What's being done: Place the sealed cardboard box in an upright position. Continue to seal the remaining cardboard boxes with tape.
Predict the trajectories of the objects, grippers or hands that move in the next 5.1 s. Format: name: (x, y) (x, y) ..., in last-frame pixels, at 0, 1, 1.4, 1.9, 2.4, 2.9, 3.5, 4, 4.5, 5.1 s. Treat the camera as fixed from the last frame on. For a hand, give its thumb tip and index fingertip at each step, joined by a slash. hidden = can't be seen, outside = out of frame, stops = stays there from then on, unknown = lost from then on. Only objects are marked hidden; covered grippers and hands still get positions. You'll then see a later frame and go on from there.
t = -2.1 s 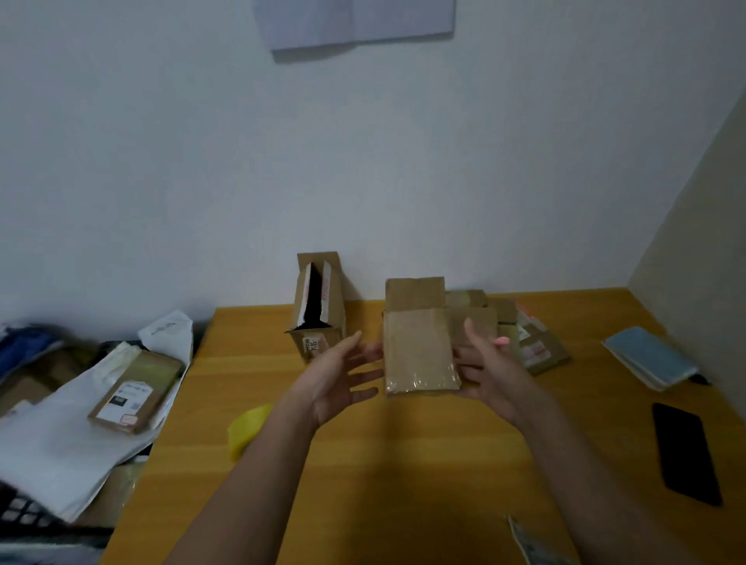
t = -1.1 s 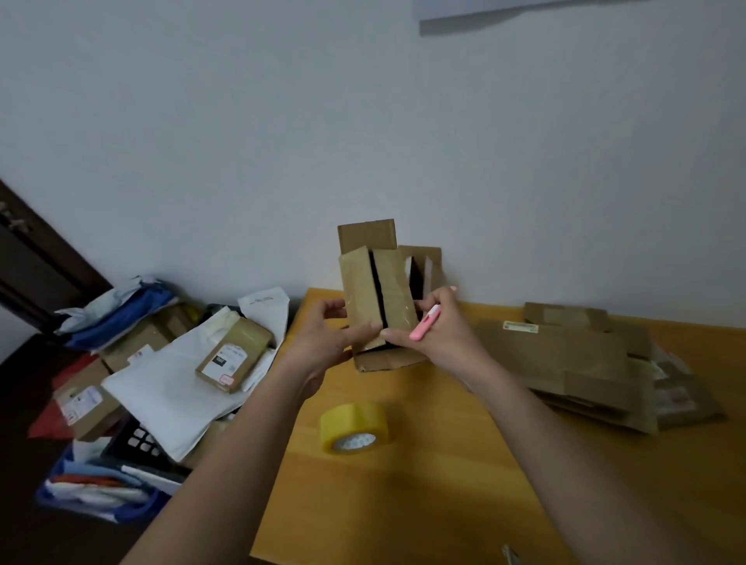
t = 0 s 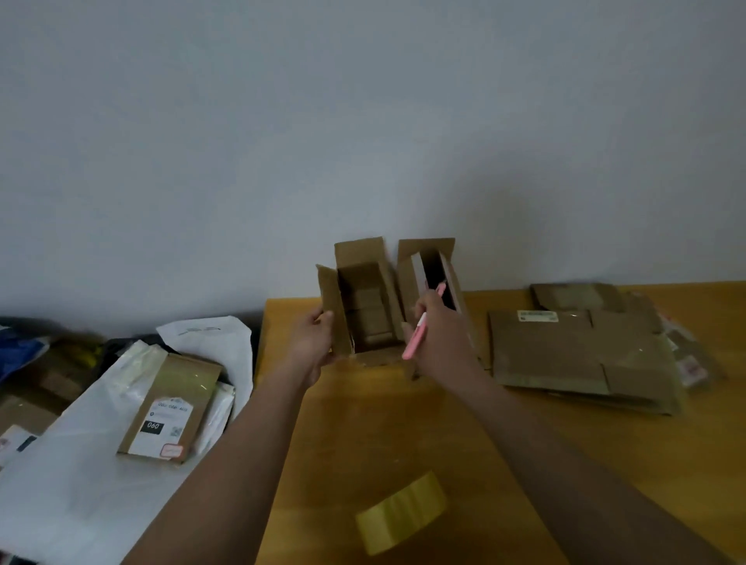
brown cardboard box with barcode label: (569, 352) (551, 351) (542, 351) (571, 370) (599, 455) (615, 473) (614, 478) (611, 482) (614, 495) (597, 505)
pink utility knife: (421, 327) (693, 395) (689, 394) outside outside outside outside outside outside (735, 538)
left hand: (329, 311)/(338, 305) (579, 391)/(555, 362) (534, 393)/(530, 367) (526, 391)/(516, 375) (561, 438)/(550, 414) (653, 541)/(617, 496) (608, 542)/(616, 544) (599, 513)/(597, 500) (597, 513)/(599, 461) (561, 512)/(572, 496)
right hand: (403, 323)/(412, 314) (670, 411)/(690, 389) (674, 398)/(670, 370) (734, 399)/(730, 401) outside outside outside (726, 532)/outside (715, 523)/outside (701, 517)/(710, 544)

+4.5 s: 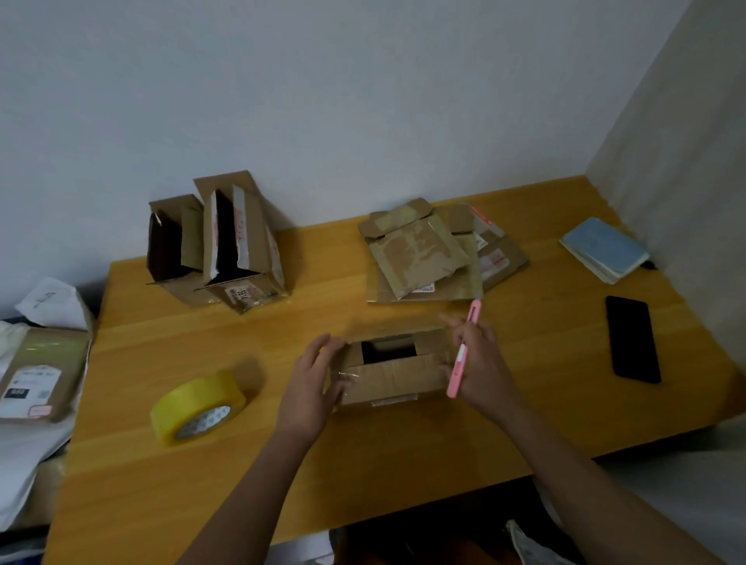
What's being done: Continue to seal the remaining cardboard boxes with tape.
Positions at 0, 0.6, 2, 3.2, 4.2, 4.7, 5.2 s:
brown cardboard box with barcode label: (392, 369) (387, 381) (368, 378) (361, 383) stops
yellow packing tape roll: (197, 408) (197, 408) (197, 408) (159, 438) (133, 450) (217, 425) (294, 399)
pink utility knife: (463, 351) (455, 377) (389, 364) (234, 394) (247, 361) (373, 358) (445, 361)
left hand: (347, 379)/(345, 337) (338, 389)/(345, 374) (289, 382)/(297, 368) (155, 414)/(156, 428) (137, 431)/(143, 429) (241, 385)/(199, 404) (317, 403)/(300, 379)
right hand: (443, 370)/(450, 344) (435, 368)/(434, 385) (384, 366)/(372, 340) (229, 404)/(221, 392) (230, 371)/(233, 357) (354, 341)/(360, 351) (415, 360)/(435, 357)

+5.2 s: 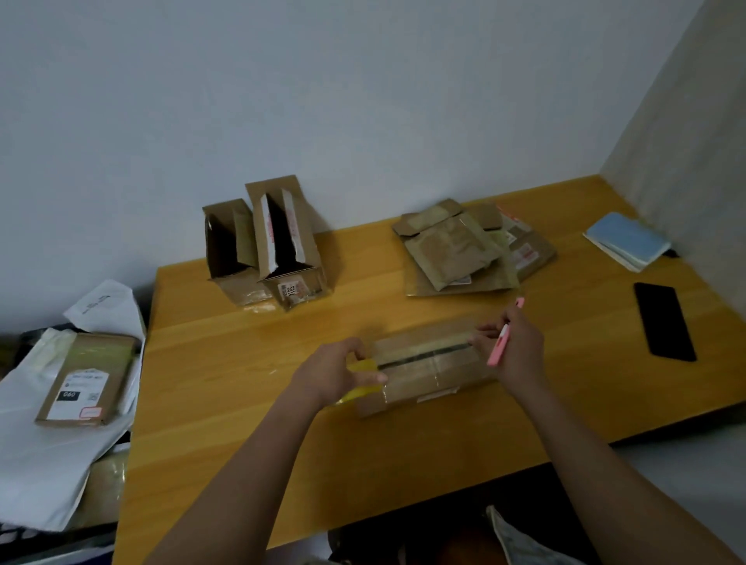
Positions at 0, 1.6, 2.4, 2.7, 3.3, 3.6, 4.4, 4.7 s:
brown cardboard box with barcode label: (427, 365) (443, 353) (443, 355) (445, 357) (454, 354) (448, 358) stops
yellow packing tape roll: (359, 380) (380, 372) (408, 342) (410, 337) (426, 337) (427, 335) (433, 335) (428, 337)
pink utility knife: (504, 335) (498, 333) (510, 330) (525, 331) (519, 329) (513, 337) (491, 361) (482, 365)
left hand: (386, 380)/(364, 360) (404, 379)/(395, 349) (403, 366)/(395, 332) (416, 359)/(397, 311) (430, 355)/(407, 328) (432, 354)/(408, 328) (437, 351)/(410, 323) (433, 348)/(403, 314)
right hand: (472, 339)/(496, 331) (487, 309)/(478, 325) (491, 333)/(500, 325) (494, 339)/(514, 329) (510, 319)/(513, 327) (505, 327)/(505, 332) (482, 357)/(472, 332) (476, 356)/(464, 330)

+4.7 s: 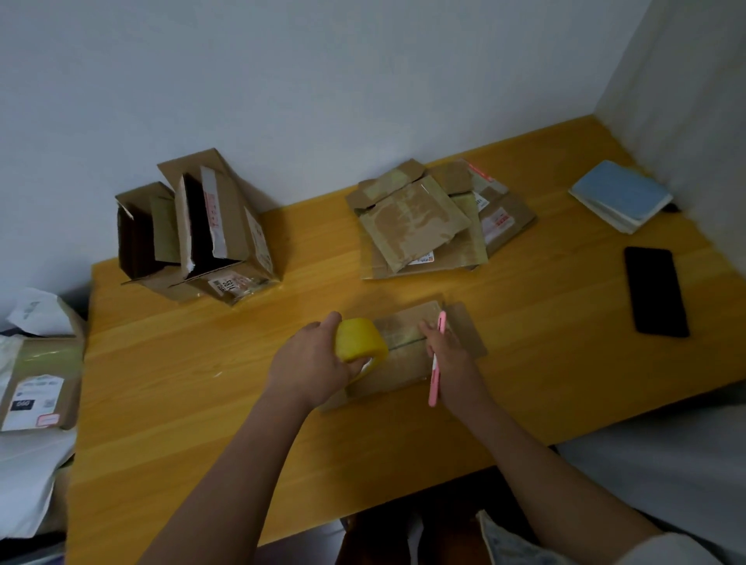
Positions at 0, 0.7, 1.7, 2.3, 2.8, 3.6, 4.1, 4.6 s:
brown cardboard box with barcode label: (402, 347) (387, 353) (397, 348) (394, 345) (379, 343) (372, 344) stops
yellow packing tape roll: (359, 344) (315, 375) (320, 377) (319, 375) (288, 406) (270, 431) (265, 446) (259, 442)
pink utility knife: (437, 360) (440, 358) (380, 392) (353, 398) (358, 392) stops
left hand: (372, 352)/(340, 312) (324, 386)/(304, 351) (326, 388)/(305, 359) (337, 389)/(309, 363) (304, 389)/(299, 369) (293, 397)/(293, 395) (287, 402)/(286, 402) (283, 407)/(284, 400)
right hand: (430, 351)/(419, 321) (404, 349)/(410, 368) (376, 399)/(371, 343) (351, 413)/(336, 388) (338, 388)/(330, 390) (330, 373)/(313, 376) (332, 393)/(343, 401) (339, 381)/(336, 408)

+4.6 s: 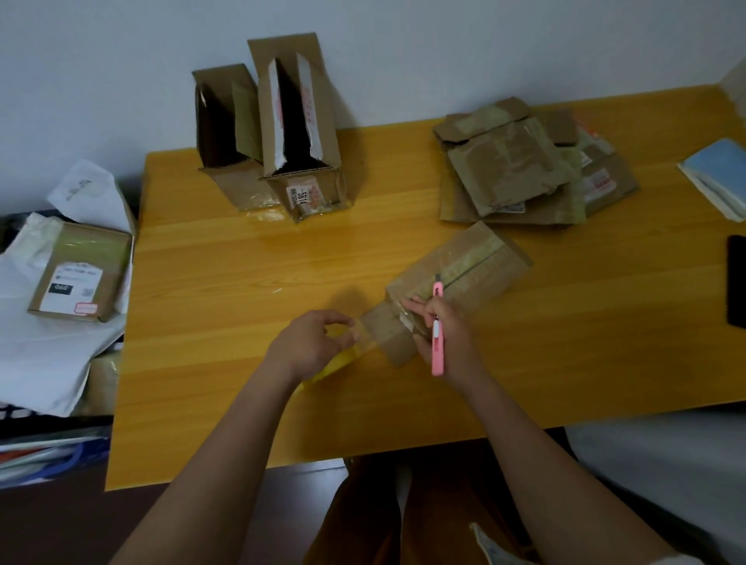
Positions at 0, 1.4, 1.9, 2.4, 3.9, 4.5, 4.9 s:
yellow packing tape roll: (331, 361) (335, 387) (336, 387) (324, 396) (297, 418) (288, 417) (270, 403)
pink utility knife: (437, 328) (441, 354) (431, 342) (448, 316) (356, 346) (342, 350) (324, 349)
left hand: (361, 330)/(357, 324) (354, 333)/(355, 346) (355, 335)/(355, 346) (340, 345)/(338, 361) (311, 380)/(325, 374) (297, 376)/(310, 369) (269, 381)/(277, 384)
right hand: (420, 316)/(417, 341) (413, 351)/(401, 348) (401, 336)/(386, 336) (408, 306)/(399, 310) (320, 371)/(332, 353) (311, 373)/(322, 359) (292, 377)/(304, 354)

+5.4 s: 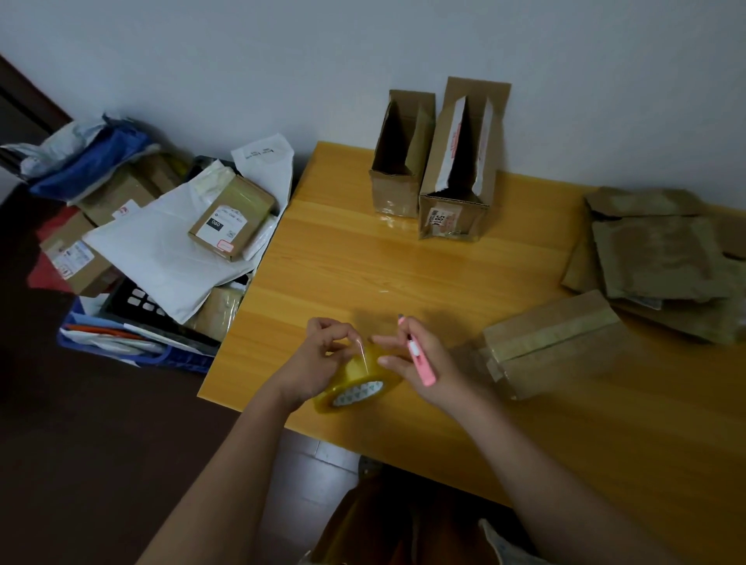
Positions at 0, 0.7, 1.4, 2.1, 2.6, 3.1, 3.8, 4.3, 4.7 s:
yellow packing tape roll: (358, 380) (349, 393) (347, 372) (368, 378) (369, 397) (346, 409) (360, 381) (337, 365) (334, 365)
pink utility knife: (417, 353) (388, 348) (400, 358) (400, 364) (401, 345) (391, 346) (423, 330) (405, 347) (406, 355)
left hand: (354, 348)/(363, 351) (344, 376)/(353, 376) (341, 375)/(348, 335) (293, 364)/(345, 328) (297, 369)/(362, 344) (293, 353)/(353, 358) (359, 372)/(363, 347) (353, 397)/(376, 357) (341, 391)/(358, 362)
right hand: (385, 359)/(403, 346) (363, 368)/(371, 351) (370, 372)/(390, 351) (362, 374)/(393, 360) (384, 340)/(386, 334) (363, 369)/(371, 348) (394, 345)/(409, 327) (368, 363)/(390, 342) (359, 364)/(394, 347)

